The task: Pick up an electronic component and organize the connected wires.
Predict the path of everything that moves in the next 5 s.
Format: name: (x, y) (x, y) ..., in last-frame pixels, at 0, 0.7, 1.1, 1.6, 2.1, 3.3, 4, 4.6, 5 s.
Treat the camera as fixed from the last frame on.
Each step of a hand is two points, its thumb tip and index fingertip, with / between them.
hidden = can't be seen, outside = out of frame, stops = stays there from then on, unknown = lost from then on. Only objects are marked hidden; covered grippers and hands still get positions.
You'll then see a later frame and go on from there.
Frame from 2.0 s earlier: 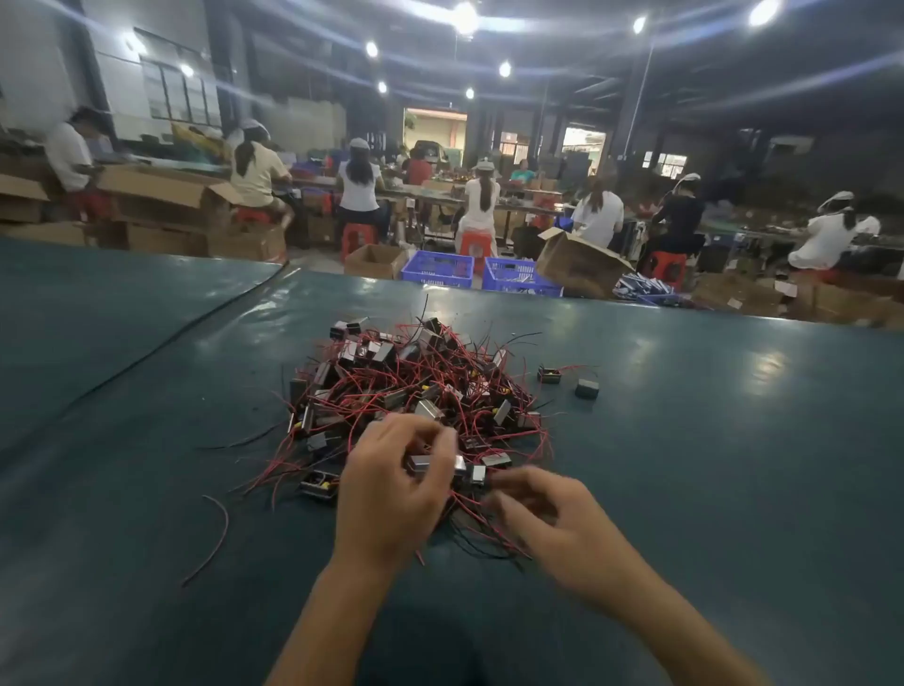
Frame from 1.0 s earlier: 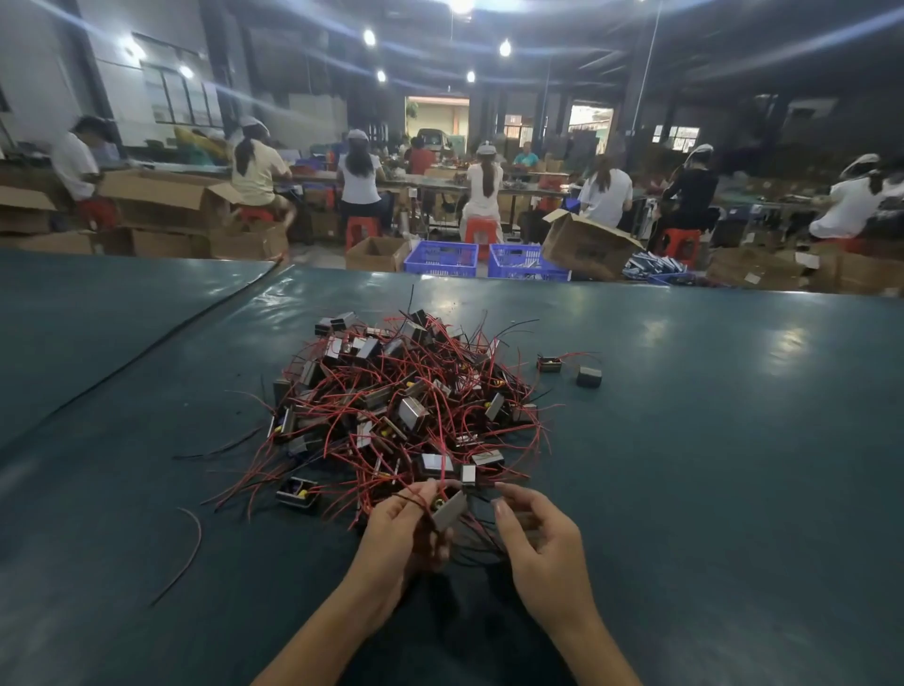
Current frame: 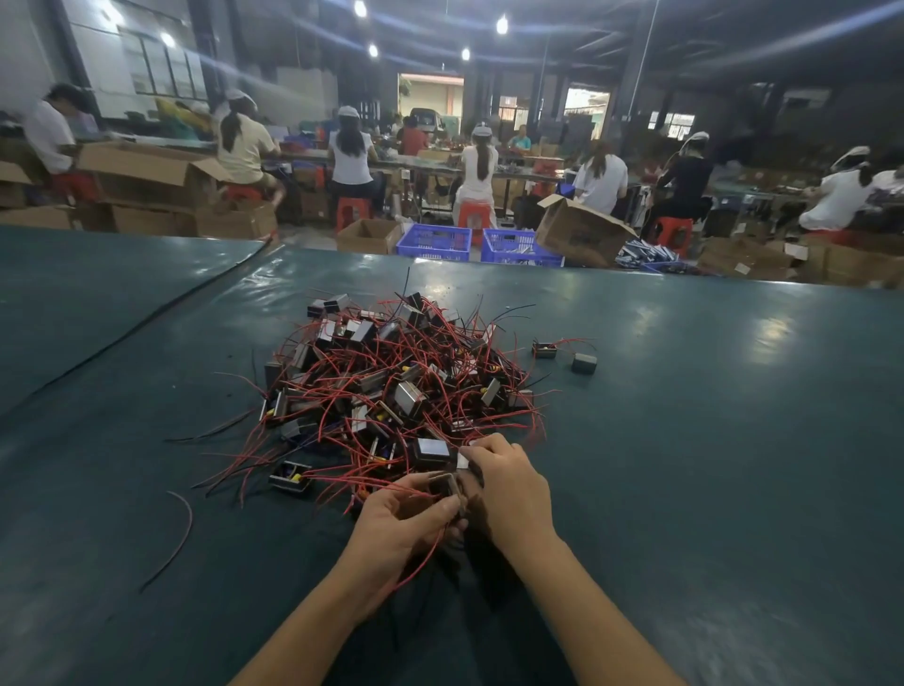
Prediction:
black and silver module with red wires: (449, 491) (451, 498) (444, 499) (454, 547) (453, 518) hidden hidden hidden hidden
small black and yellow module with wires: (462, 460) (522, 466) (521, 474) (560, 478) (612, 489) hidden hidden hidden hidden
left hand: (456, 503)/(459, 485) (454, 497)/(462, 495) (448, 491)/(448, 489) (453, 498)/(448, 499) (421, 479)/(401, 428) (467, 485)/(487, 478) (486, 486)/(493, 493) (488, 488)/(500, 484) (488, 498)/(495, 489)
right hand: (463, 459)/(458, 441) (516, 480)/(521, 452) (521, 476)/(519, 453) (567, 475)/(566, 443) (624, 472)/(618, 452) (527, 502)/(528, 497) (522, 483)/(514, 478) (502, 491)/(504, 487) (481, 500)/(480, 498)

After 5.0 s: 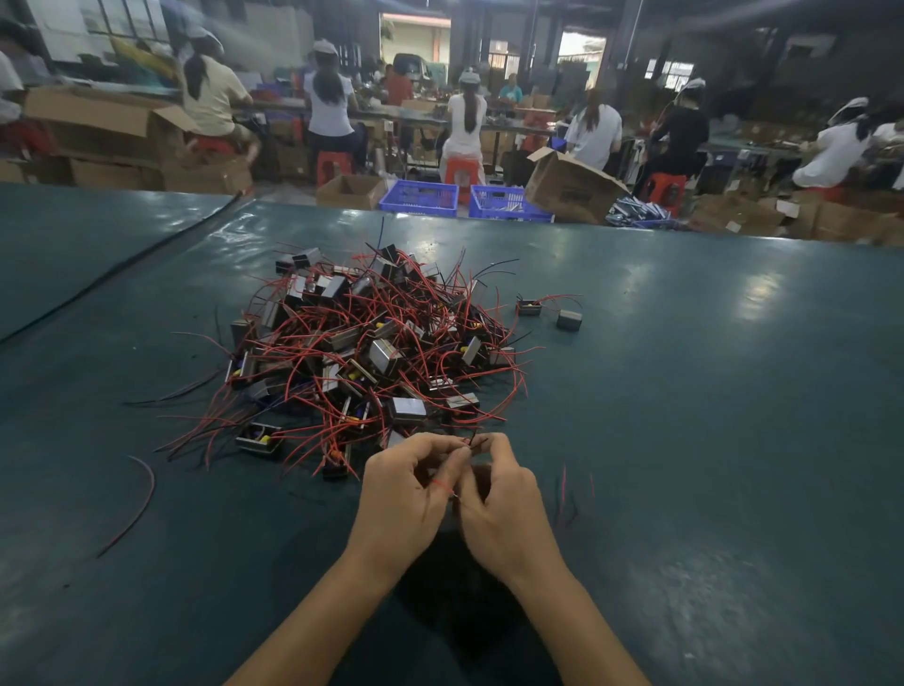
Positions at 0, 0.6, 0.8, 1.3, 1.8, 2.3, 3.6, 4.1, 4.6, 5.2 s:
left hand: (462, 453)/(469, 444) (439, 438)/(443, 439) (441, 440)/(438, 436) (451, 447)/(458, 442) (450, 447)/(460, 438) (462, 458)/(473, 457) (462, 456)/(469, 460) (452, 447)/(461, 454) (463, 458)/(465, 458) (454, 450)/(464, 456)
right hand: (455, 456)/(454, 454) (483, 433)/(484, 458) (476, 432)/(471, 473) (464, 447)/(469, 435) (465, 441)/(468, 446) (478, 442)/(482, 446) (476, 442)/(481, 434) (469, 454)/(471, 448) (475, 443)/(482, 466) (470, 448)/(472, 435)

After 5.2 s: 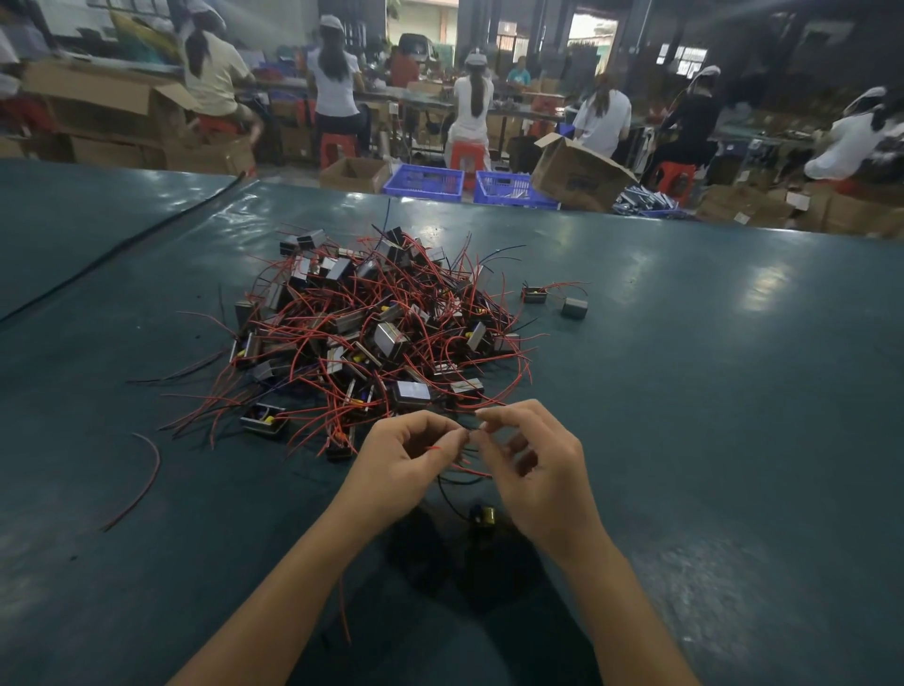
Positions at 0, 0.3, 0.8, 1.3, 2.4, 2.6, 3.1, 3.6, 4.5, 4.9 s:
black and silver module with red wires: hidden hidden hidden hidden hidden hidden (413, 477) (418, 489) (409, 505) (408, 530)
left hand: (459, 434)/(469, 440) (461, 436)/(469, 445) (469, 449)/(472, 445) (461, 436)/(468, 444) (462, 446)/(467, 438) (454, 433)/(456, 416) (427, 407)/(430, 419) (434, 408)/(444, 425) (432, 406)/(433, 395) (447, 420)/(456, 407)
right hand: (476, 432)/(478, 419) (477, 436)/(477, 430) (476, 451)/(492, 464) (476, 434)/(479, 439) (470, 440)/(474, 463) (484, 420)/(487, 439) (490, 411)/(486, 439) (534, 398)/(499, 431) (474, 425)/(461, 421) (463, 426)/(464, 412)

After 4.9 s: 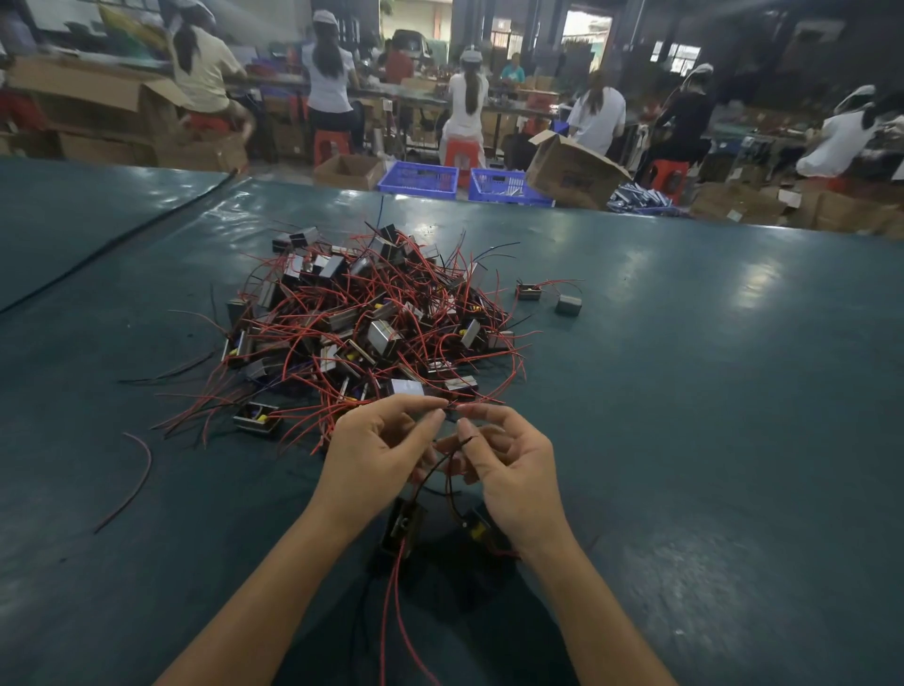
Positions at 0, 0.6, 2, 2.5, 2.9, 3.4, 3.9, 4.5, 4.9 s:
left hand: (440, 418)/(449, 404) (444, 420)/(452, 420) (448, 426)/(461, 427) (444, 429)/(461, 423) (454, 436)/(460, 428) (454, 435)/(460, 423) (456, 442)/(465, 426) (452, 431)/(457, 429) (450, 434)/(455, 433)
right hand: (456, 424)/(457, 410) (457, 428)/(456, 413) (463, 430)/(462, 417) (463, 432)/(460, 420) (464, 431)/(461, 424) (458, 427)/(460, 424) (456, 432)/(469, 462) (457, 423)/(461, 442) (458, 427)/(463, 439)

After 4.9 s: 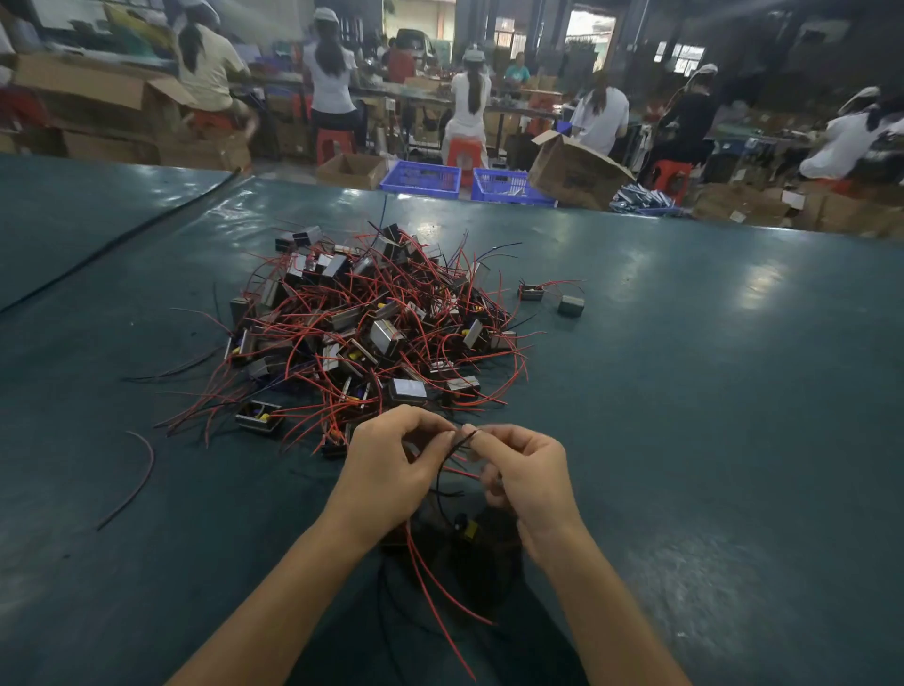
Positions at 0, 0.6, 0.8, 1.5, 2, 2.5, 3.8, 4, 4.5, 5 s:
right hand: (460, 427)/(465, 440) (470, 439)/(464, 427) (472, 434)/(466, 417) (468, 430)/(468, 449) (473, 439)/(477, 457) (465, 432)/(460, 450) (466, 423)/(468, 437) (469, 421)/(463, 426) (467, 430)/(465, 456) (464, 432)/(463, 457)

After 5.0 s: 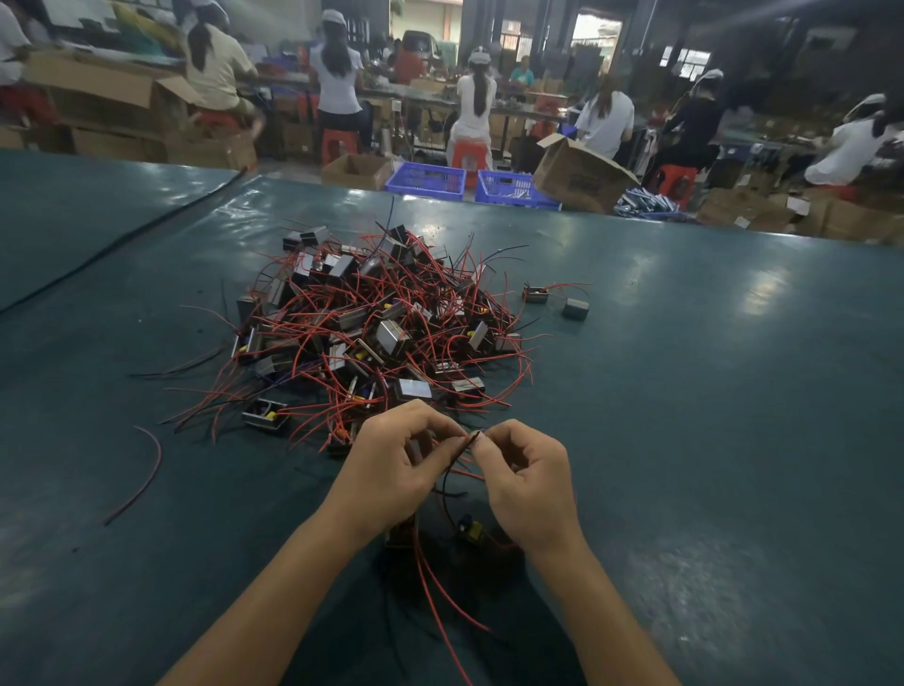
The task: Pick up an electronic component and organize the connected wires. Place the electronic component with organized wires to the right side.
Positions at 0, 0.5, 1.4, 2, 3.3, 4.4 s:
black and silver module with red wires: (401, 533) (396, 539) (403, 530) (460, 473) (610, 393) (622, 396)
small black and yellow module with wires: (472, 530) (469, 533) (471, 530) (486, 508) (647, 415) (644, 420)
black module with pale top and red wires: (414, 389) (414, 389) (414, 389) (414, 389) (414, 389) (437, 418)
left hand: (463, 442)/(468, 437) (468, 454)/(469, 452) (459, 437)/(462, 436) (444, 423)/(457, 415) (409, 428)/(408, 402) (441, 429)/(446, 444)
right hand: (469, 433)/(469, 457) (464, 446)/(471, 439) (472, 437)/(467, 437) (531, 403)/(526, 438) (582, 382)/(590, 381) (479, 395)/(491, 366)

